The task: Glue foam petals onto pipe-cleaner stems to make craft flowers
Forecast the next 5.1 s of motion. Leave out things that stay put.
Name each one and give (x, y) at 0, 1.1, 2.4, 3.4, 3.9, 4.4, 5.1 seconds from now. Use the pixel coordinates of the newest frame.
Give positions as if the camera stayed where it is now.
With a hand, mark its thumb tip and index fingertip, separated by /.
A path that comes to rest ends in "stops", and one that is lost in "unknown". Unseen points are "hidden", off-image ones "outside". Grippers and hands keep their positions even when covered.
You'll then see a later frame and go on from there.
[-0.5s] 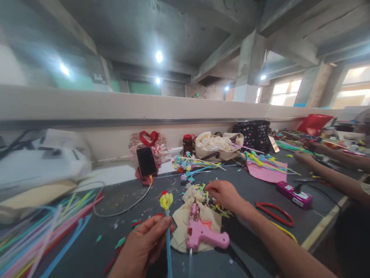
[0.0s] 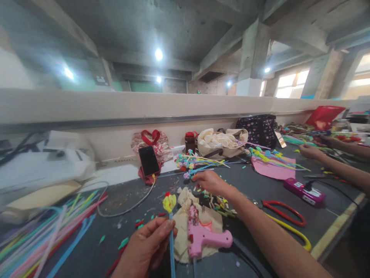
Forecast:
yellow flower with red tip on blue pipe-cleaner stem: (171, 215) (171, 215) (162, 214) (162, 216) (163, 218) (172, 232) (173, 235)
left hand: (175, 223)/(173, 233) (174, 223)/(172, 228) (166, 216)/(166, 229) (168, 218)/(168, 234) (167, 221)/(164, 236) (174, 232)/(178, 240) (176, 235)/(182, 244)
right hand: (200, 184)/(192, 185) (201, 185)/(200, 181) (173, 221)/(175, 224) (176, 207)/(172, 211) (178, 218)/(176, 225) (185, 216)/(183, 222) (182, 221)/(183, 227)

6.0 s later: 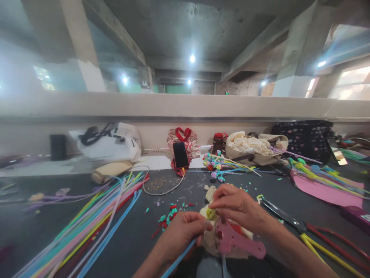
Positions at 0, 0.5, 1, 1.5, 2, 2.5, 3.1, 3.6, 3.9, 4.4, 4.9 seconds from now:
yellow flower with red tip on blue pipe-cleaner stem: (207, 222) (203, 207) (204, 208) (201, 210) (201, 210) (201, 212) (197, 206) (202, 213) (203, 218) (202, 221) (203, 217)
left hand: (211, 224)/(212, 233) (205, 207)/(205, 215) (204, 210)/(208, 216) (206, 212)/(202, 223) (206, 213)/(201, 223) (203, 217)/(202, 228) (202, 207)/(199, 218) (202, 215)/(201, 229) (203, 218)/(203, 233) (204, 222)/(205, 236) (204, 217)/(204, 231)
right hand: (218, 212)/(209, 212) (211, 207)/(208, 206) (204, 212)/(205, 209) (208, 203)/(211, 210) (207, 205)/(212, 212) (205, 210)/(210, 215) (210, 197)/(214, 212) (213, 204)/(208, 201) (211, 215)/(208, 214) (211, 215)/(209, 219) (212, 211)/(207, 213)

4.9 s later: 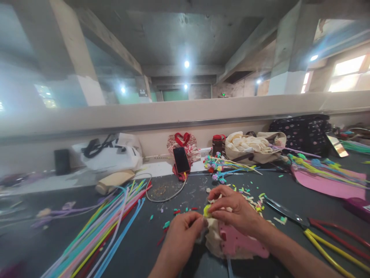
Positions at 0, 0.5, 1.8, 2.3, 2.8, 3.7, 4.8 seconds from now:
yellow flower with red tip on blue pipe-cleaner stem: (205, 219) (197, 204) (201, 208) (200, 210) (201, 210) (200, 211) (204, 205)
left hand: (205, 220)/(206, 233) (198, 206)/(203, 208) (203, 212)/(204, 210) (201, 213)/(202, 213) (204, 212)/(205, 214) (206, 217)/(205, 216) (196, 203)/(199, 218)
right hand: (213, 213)/(208, 215) (201, 217)/(200, 227) (209, 220)/(208, 231) (207, 222)/(207, 232) (206, 222)/(207, 234) (202, 224)/(208, 234) (204, 219)/(207, 228)

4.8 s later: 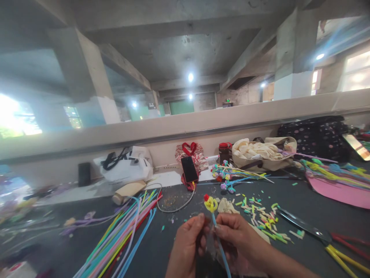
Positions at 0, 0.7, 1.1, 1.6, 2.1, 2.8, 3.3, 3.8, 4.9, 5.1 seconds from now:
yellow flower with red tip on blue pipe-cleaner stem: (213, 215) (212, 223) (211, 225) (207, 219) (206, 219) (207, 221) (210, 224) (206, 220) stops
left hand: (205, 213)/(209, 228) (210, 222)/(213, 224) (214, 232)/(214, 232) (211, 226)/(212, 221) (209, 221)/(211, 226) (212, 222)/(213, 233) (215, 226)/(211, 236) (211, 223)/(207, 232) (211, 221)/(213, 227) (210, 221)/(211, 226)
right hand: (214, 229)/(217, 239) (215, 238)/(218, 247) (215, 241)/(210, 247) (211, 237)/(210, 244) (211, 238)/(210, 242) (216, 218)/(217, 232) (218, 212)/(219, 222) (212, 232)/(215, 234) (213, 235)/(210, 238) (212, 233)/(212, 238)

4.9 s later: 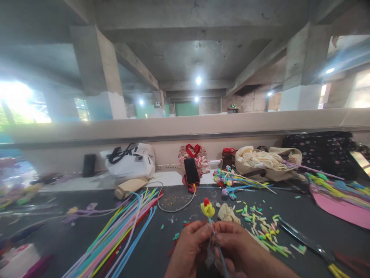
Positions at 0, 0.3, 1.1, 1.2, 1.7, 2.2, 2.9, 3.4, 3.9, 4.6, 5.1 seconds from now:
yellow flower with red tip on blue pipe-cleaner stem: (210, 221) (209, 222) (208, 222) (207, 222) (185, 211) (185, 219) (196, 174) (211, 183) (203, 187) (204, 191) (208, 194)
left hand: (213, 225)/(214, 230) (213, 224)/(212, 229) (210, 223)/(211, 228) (208, 221)/(209, 226) (183, 207)/(183, 208) (183, 216)/(185, 218) (214, 262)/(215, 259) (195, 220)/(190, 239) (195, 221)/(195, 235) (198, 225)/(196, 235) (199, 227)/(197, 235)
right hand: (214, 239)/(211, 241) (214, 237)/(213, 241) (210, 238)/(212, 252) (211, 238)/(212, 253) (225, 264)/outside unknown

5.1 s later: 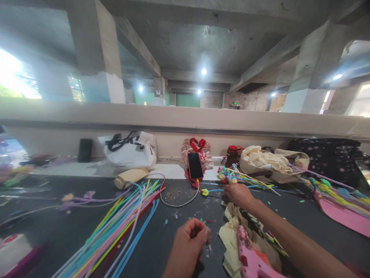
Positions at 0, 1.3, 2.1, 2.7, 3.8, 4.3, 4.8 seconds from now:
left hand: (210, 228)/(207, 235) (202, 224)/(198, 230) (191, 228)/outside (209, 235)/outside unknown
right hand: (226, 192)/(228, 192) (201, 231)/(193, 231) (199, 257)/(195, 246) (211, 249)/(206, 245) (206, 248)/(209, 262) (205, 273)/outside (202, 266)/(209, 276)

